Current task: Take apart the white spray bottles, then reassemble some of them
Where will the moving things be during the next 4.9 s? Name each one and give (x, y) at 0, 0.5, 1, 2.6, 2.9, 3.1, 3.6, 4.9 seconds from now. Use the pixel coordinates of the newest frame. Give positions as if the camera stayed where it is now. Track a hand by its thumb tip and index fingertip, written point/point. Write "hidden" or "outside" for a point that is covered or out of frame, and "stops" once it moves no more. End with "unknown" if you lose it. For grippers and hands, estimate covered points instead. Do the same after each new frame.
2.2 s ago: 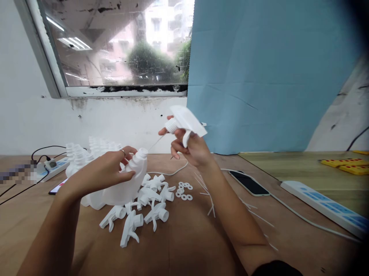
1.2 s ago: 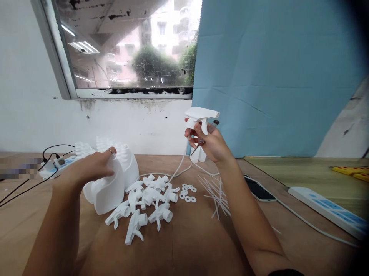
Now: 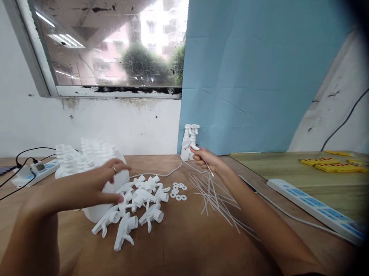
white trigger spray head: (191, 146) (190, 162) (156, 205) (142, 197) (141, 199) (140, 199) (140, 202) (139, 212)
small screwdriver with dark cap: (196, 141) (190, 169) (181, 208) (179, 214) (177, 212) (175, 211) (176, 208) (176, 206)
left hand: (123, 195)/(130, 172) (169, 223)/(176, 225) (155, 201)/(161, 204) (141, 187)/(144, 195) (139, 185)/(141, 192) (140, 186)/(142, 193) (142, 189)/(143, 198) (146, 194)/(144, 206)
right hand: (189, 148)/(194, 153) (189, 165)/(187, 162) (170, 207)/(157, 191) (166, 207)/(162, 212) unknown

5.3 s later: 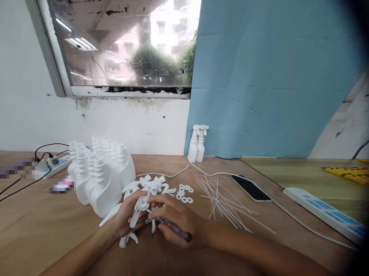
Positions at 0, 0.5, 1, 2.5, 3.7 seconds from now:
white plastic bottle: (193, 150) (193, 150) (193, 150) (191, 149) (146, 182)
white trigger spray head: (141, 207) (147, 188) (150, 194) (174, 211) (174, 211)
white trigger spray head: (196, 129) (196, 129) (196, 129) (190, 126) (158, 143)
small screwdriver with dark cap: (172, 227) (177, 197) hidden (193, 124) (179, 151)
left hand: (147, 190)/(147, 205) (147, 187)/(151, 192) (153, 199)/(153, 189) (156, 211)/(161, 209) (151, 195)/(144, 174)
right hand: (162, 227)/(151, 220) (165, 201)/(154, 201) unknown

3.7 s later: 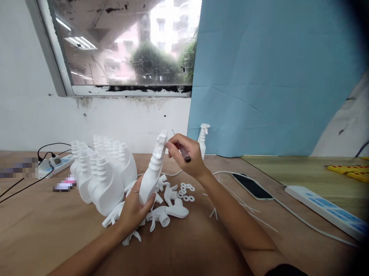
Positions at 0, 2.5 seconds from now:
white trigger spray head: (161, 143) (265, 108)
small screwdriver with dark cap: (182, 151) (241, 121)
right hand: (168, 146)/(170, 152) (257, 109)/(234, 101)

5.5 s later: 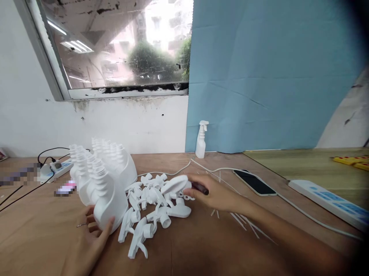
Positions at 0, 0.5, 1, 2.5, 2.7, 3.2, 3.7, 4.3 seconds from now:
white trigger spray head: (176, 186) (197, 162) (198, 159) (137, 225) (138, 225) (143, 237) (133, 231) (137, 221)
small screwdriver with dark cap: (198, 186) (217, 162) (213, 163) (179, 217) (177, 238) (181, 220) (177, 243) (192, 176)
thin white dip tube: (222, 202) (224, 186) (223, 187) hidden hidden hidden hidden hidden
small white ring gasket: hidden hidden hidden (138, 219) (139, 218) (148, 234) (135, 224) (175, 185)
right hand: (183, 191)/(175, 185) (203, 162)/(205, 166) (203, 161)/(199, 159) (159, 218)/(160, 229) (156, 232)/(157, 238) (158, 227)/(173, 238) (152, 248)/(141, 244) (175, 180)/(173, 185)

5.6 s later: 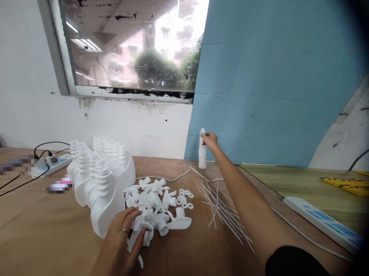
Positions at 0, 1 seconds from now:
white plastic bottle: (202, 155) (158, 231)
white trigger spray head: (203, 133) (188, 159)
small screwdriver with dark cap: (206, 136) (209, 178)
left hand: (141, 229)/(141, 211) (158, 260)/(143, 207)
right hand: (202, 132)/(202, 135) (185, 167)/(183, 175)

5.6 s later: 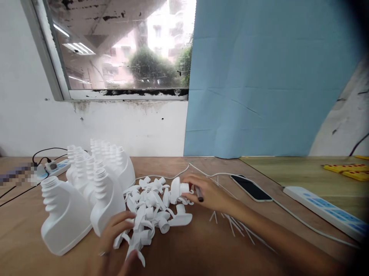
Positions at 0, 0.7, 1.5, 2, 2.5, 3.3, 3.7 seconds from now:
white trigger spray head: (179, 190) (156, 207) (153, 204) (152, 204) (150, 209) (151, 202) (150, 197)
small screwdriver with dark cap: (198, 193) (205, 205) (193, 219) (189, 212) (193, 216) (191, 225) (193, 183)
small white ring gasket: hidden (157, 201) hidden hidden hidden (156, 196) (180, 189)
right hand: (184, 193)/(182, 186) (191, 207)/(175, 178) (174, 212)/(171, 218) (172, 210)/(168, 210) (173, 215)/(172, 220) (171, 216)/(161, 212) (178, 181)/(180, 191)

